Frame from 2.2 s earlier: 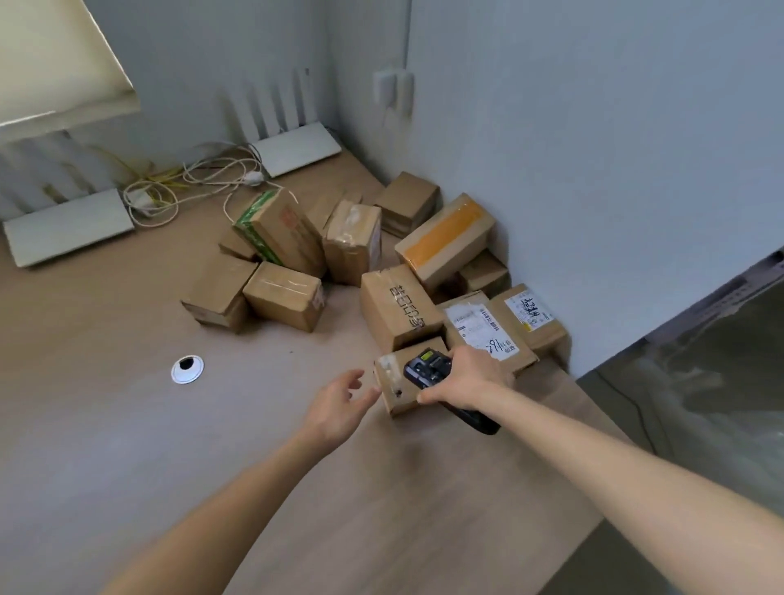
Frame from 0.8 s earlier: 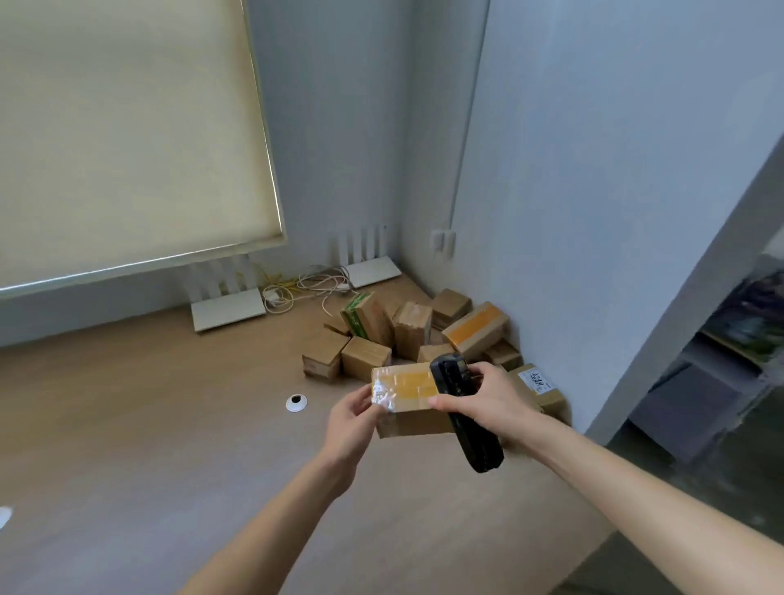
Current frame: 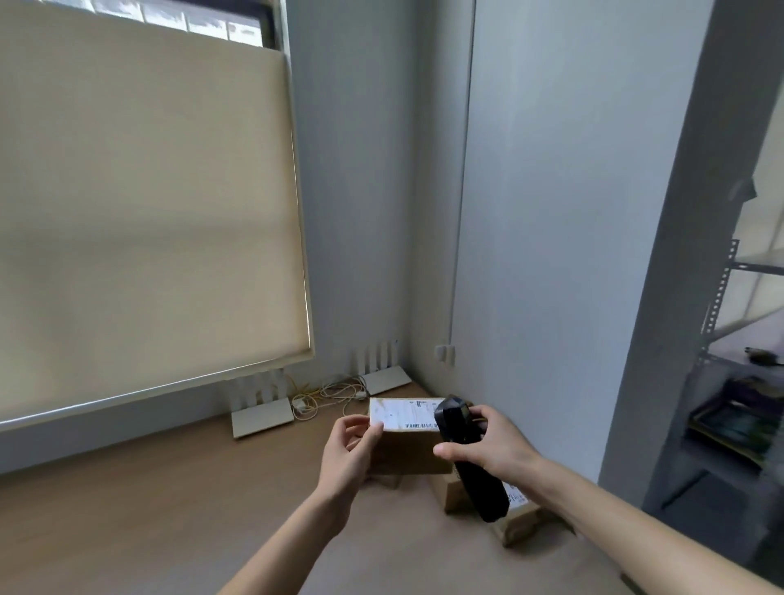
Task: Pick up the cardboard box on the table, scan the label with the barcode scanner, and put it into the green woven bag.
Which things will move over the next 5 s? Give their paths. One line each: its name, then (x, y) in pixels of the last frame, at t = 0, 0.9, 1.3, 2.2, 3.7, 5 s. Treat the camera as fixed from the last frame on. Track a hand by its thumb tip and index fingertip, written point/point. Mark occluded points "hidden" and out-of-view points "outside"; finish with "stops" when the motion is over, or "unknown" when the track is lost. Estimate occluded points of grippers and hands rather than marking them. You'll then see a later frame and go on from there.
black handheld barcode scanner: (470, 458) (440, 445) (427, 442) (399, 458) hidden hidden
small cardboard box with yellow tape: (408, 434) (348, 426) (307, 423) (277, 440) hidden hidden
left hand: (380, 422)/(374, 418) (341, 448)/(326, 415) (306, 445)/(287, 412) (275, 459)/(254, 429) unknown
right hand: (434, 455)/(460, 414) (399, 460)/(417, 406) (408, 466)/(416, 414) (357, 480)/(372, 428) unknown

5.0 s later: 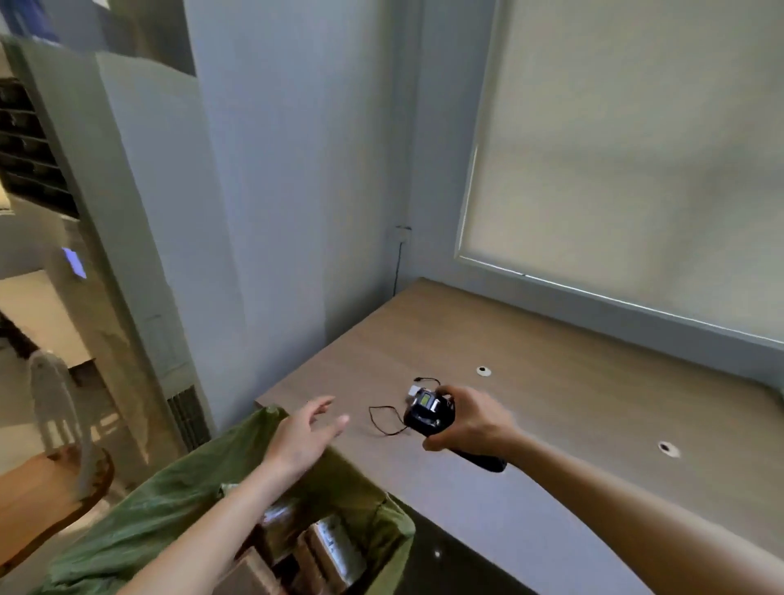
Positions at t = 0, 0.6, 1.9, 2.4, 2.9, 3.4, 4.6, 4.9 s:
black handheld barcode scanner: (446, 426) outside hidden outside outside outside outside outside
left hand: (348, 416)/(335, 395) outside outside outside outside outside outside outside
right hand: (422, 445)/(430, 403) outside unknown

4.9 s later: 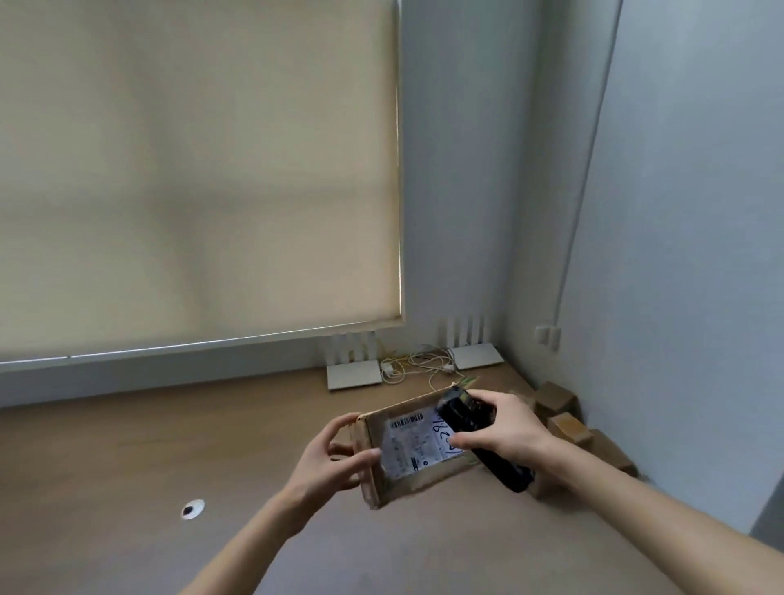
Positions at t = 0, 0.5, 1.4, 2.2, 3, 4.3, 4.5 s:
black handheld barcode scanner: (483, 438) (338, 435) (251, 479) hidden hidden hidden outside
flat cardboard box with handwritten number on label: (412, 448) (237, 439) (91, 501) hidden hidden hidden hidden
left hand: (382, 456)/(365, 418) (205, 468)/(173, 422) (45, 540)/outside unknown
right hand: (446, 448)/(459, 399) (305, 462)/(315, 415) (198, 529)/(224, 462) unknown

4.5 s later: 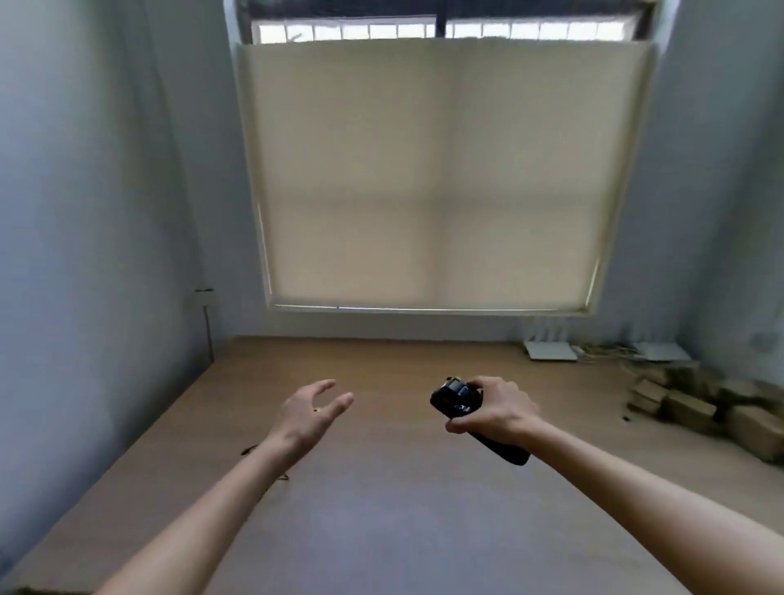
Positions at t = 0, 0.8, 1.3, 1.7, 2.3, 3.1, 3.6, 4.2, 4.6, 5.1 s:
black handheld barcode scanner: (474, 416) outside outside outside outside outside outside outside outside outside
cardboard box with black printed characters: (757, 431) (757, 431) (757, 431) (757, 431) (770, 436) (767, 429) (778, 390) outside outside (771, 364)
left hand: (352, 397)/(336, 383) outside outside outside (774, 404)/(749, 397) (763, 399)/(747, 404) (770, 372)/(759, 366) outside outside outside/(778, 330)
right hand: (442, 428)/(458, 396) outside outside outside outside outside outside outside outside outside

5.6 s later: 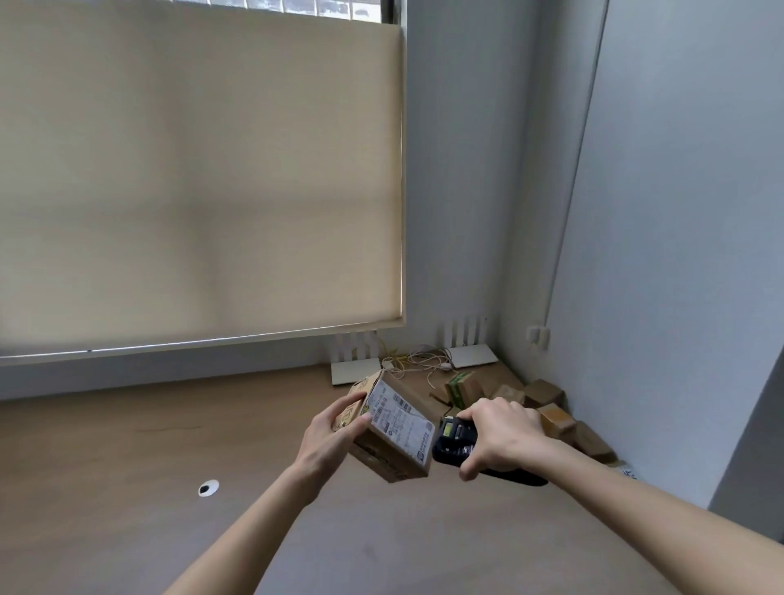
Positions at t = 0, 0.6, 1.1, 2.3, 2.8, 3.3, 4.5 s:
black handheld barcode scanner: (480, 450) (111, 566) hidden hidden hidden outside outside
cardboard box with black printed characters: (387, 427) outside hidden hidden hidden hidden hidden
left hand: (372, 414)/(369, 392) outside unknown
right hand: (456, 473)/(459, 427) outside/(75, 556) unknown

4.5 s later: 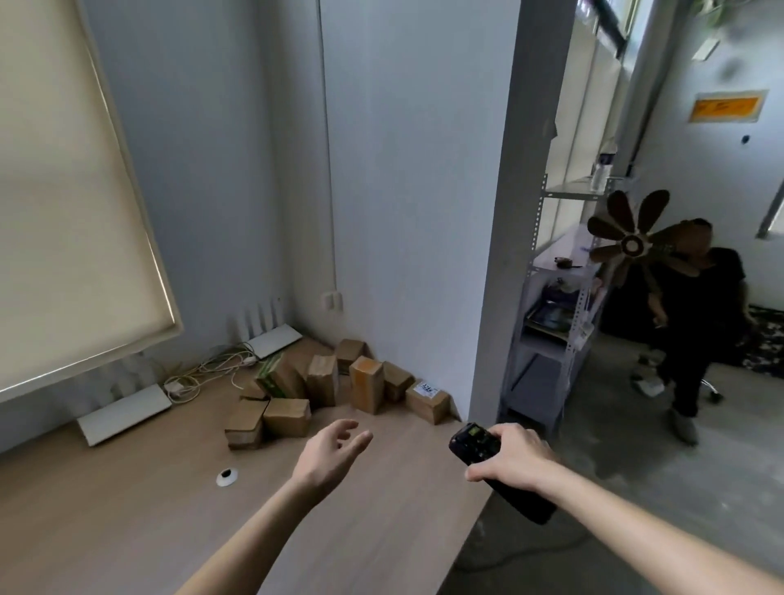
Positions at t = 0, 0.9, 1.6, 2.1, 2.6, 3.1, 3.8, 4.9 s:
black handheld barcode scanner: (496, 470) (456, 402) (448, 408) (443, 406) (405, 393) (368, 354) (375, 350) (304, 380)
small cardboard box with marker characters on label: (428, 400) (428, 400) (429, 400) (415, 399) (358, 381) (298, 336) (264, 316) (159, 380)
left hand: (372, 432)/(358, 423) (407, 383)/(399, 381) (413, 393)/(411, 397) (403, 395)/(402, 389) (356, 398)/(328, 360) (307, 363)/(261, 324) (274, 349)/(225, 310) (179, 421)/(97, 383)
right hand: (456, 479)/(476, 442) (440, 401)/(448, 398) (434, 405)/(440, 405) (429, 408)/(434, 399) (383, 402)/(385, 372) (347, 370)/(339, 335) (355, 371)/(354, 338) (284, 408)/(277, 364)

